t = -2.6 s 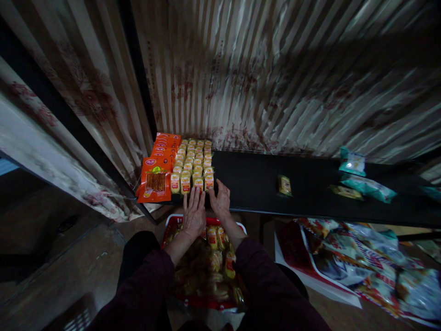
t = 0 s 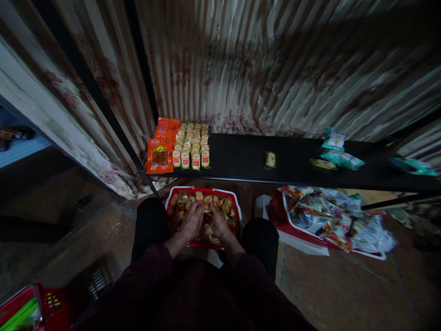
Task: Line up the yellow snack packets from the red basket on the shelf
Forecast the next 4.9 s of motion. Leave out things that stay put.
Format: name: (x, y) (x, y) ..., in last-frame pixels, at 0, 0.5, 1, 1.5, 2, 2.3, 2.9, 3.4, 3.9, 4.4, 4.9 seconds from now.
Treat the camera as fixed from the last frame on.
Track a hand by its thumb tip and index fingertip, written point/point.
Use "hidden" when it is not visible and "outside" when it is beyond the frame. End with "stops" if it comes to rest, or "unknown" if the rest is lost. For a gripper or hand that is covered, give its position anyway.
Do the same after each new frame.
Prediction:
yellow snack packet with red label: (206, 209) (205, 210) (199, 205) (191, 195) (188, 194) (191, 192) (193, 188) (194, 187) (195, 189) stops
left hand: (201, 213)/(207, 211) (199, 213)/(201, 208) (193, 211)/(195, 205) (187, 202)/(188, 195) (181, 192)/(182, 189) (185, 191)/(184, 189) (190, 183)/(190, 182) (189, 182)/(189, 183) (190, 182)/(191, 184) stops
right hand: (210, 205)/(209, 206) (211, 208)/(216, 198) (202, 206)/(205, 197) (192, 198)/(195, 186) (194, 191)/(196, 189) (198, 192)/(201, 188) (197, 189)/(197, 188) (197, 189)/(198, 188) (197, 189)/(197, 188) (199, 189)/(199, 188) (200, 191)/(199, 190)

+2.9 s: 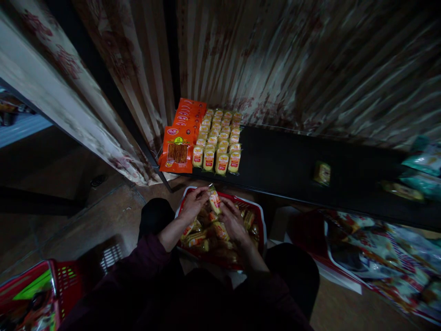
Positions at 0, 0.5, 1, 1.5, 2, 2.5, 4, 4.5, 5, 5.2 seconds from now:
yellow snack packet with red label: (214, 200) (215, 200) (216, 202) (218, 204) (219, 206) (220, 210) (228, 199) stops
left hand: (211, 193)/(211, 190) (210, 192)/(210, 192) (212, 192)/(212, 193) (214, 193)/(212, 194) (215, 196)/(214, 196) (216, 197)/(213, 198) (222, 206)/(224, 203) (223, 201)/(222, 199) stops
right hand: (221, 204)/(219, 200) (220, 204)/(220, 200) (220, 203)/(219, 199) (223, 205)/(221, 200) (224, 207)/(221, 202) (225, 208)/(220, 207) (231, 204)/(229, 199) unknown

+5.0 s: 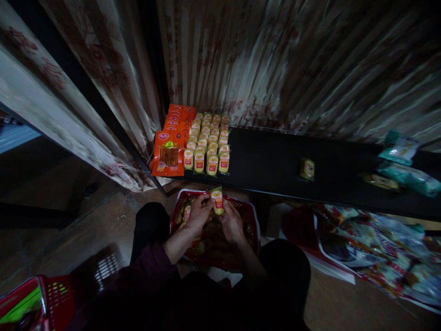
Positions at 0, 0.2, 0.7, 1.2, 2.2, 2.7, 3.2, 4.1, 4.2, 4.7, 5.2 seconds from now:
yellow snack packet with red label: (218, 200) (216, 199) (220, 196) (227, 186) (228, 179) (228, 174) (228, 173) (228, 170) stops
left hand: (215, 200)/(214, 199) (213, 199)/(212, 198) (214, 195)/(214, 195) (222, 196)/(222, 192) (223, 191)/(224, 185) (220, 190)/(223, 182) (221, 189)/(224, 181) (220, 187)/(223, 177) stops
right hand: (224, 201)/(220, 200) (222, 202)/(219, 199) (223, 203)/(222, 196) (229, 197)/(229, 189) (230, 187)/(233, 180) (229, 183)/(233, 176) (229, 181)/(233, 174) (229, 178)/(232, 172) stops

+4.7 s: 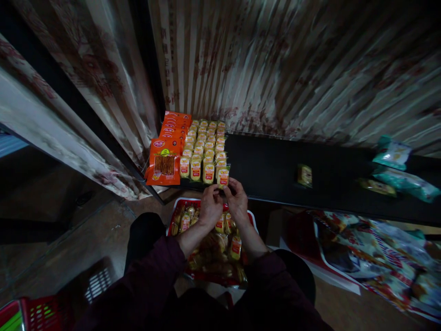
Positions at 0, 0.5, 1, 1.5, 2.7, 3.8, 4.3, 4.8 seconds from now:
left hand: (217, 198)/(220, 187) (217, 196)/(221, 185) (218, 196)/(223, 184) (218, 193)/(222, 181) (217, 195)/(221, 183) (212, 211)/(218, 206) (211, 230)/(215, 222) (215, 232)/(218, 221)
right hand: (225, 186)/(228, 179) (226, 185)/(228, 178) (225, 185)/(228, 175) (224, 183)/(227, 174) (223, 185)/(226, 176) (225, 205)/(224, 199) (227, 223)/(225, 214) (222, 223)/(221, 214)

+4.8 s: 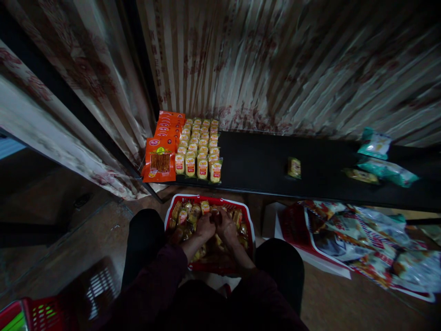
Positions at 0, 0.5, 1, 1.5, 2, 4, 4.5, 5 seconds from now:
yellow snack packet with red label: hidden (214, 212) (214, 212) (219, 207) (220, 209) (220, 204) (217, 203) (217, 206)
left hand: (211, 225)/(213, 215) (210, 224)/(213, 216) (210, 221)/(213, 213) (212, 214)/(215, 208) (211, 205)/(214, 205) (218, 208)/(220, 206) (218, 210)/(217, 206) (217, 206)/(216, 206)
right hand: (217, 216)/(216, 208) (217, 216)/(217, 208) (218, 217)/(218, 207) (222, 213)/(222, 202) (221, 213)/(223, 202) (225, 216)/(225, 203) (224, 220)/(220, 206) (224, 219)/(222, 208)

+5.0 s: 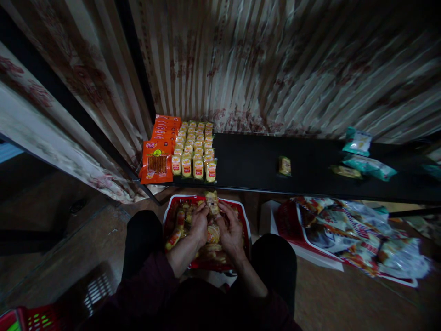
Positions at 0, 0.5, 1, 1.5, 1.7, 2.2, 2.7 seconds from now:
yellow snack packet with red label: (212, 203) (213, 202) (216, 203) (219, 204) (219, 204) (223, 203) (228, 195)
left hand: (212, 204)/(211, 203) (213, 207)/(211, 204) (217, 207)/(215, 205) (220, 211)/(218, 205) (219, 210)/(217, 205) (219, 210)/(220, 202) (222, 204)/(226, 194)
right hand: (220, 215)/(217, 205) (218, 215)/(216, 204) (222, 213)/(219, 204) (227, 214)/(222, 208) (227, 215)/(223, 207) (231, 212)/(226, 207) (231, 205)/(229, 199)

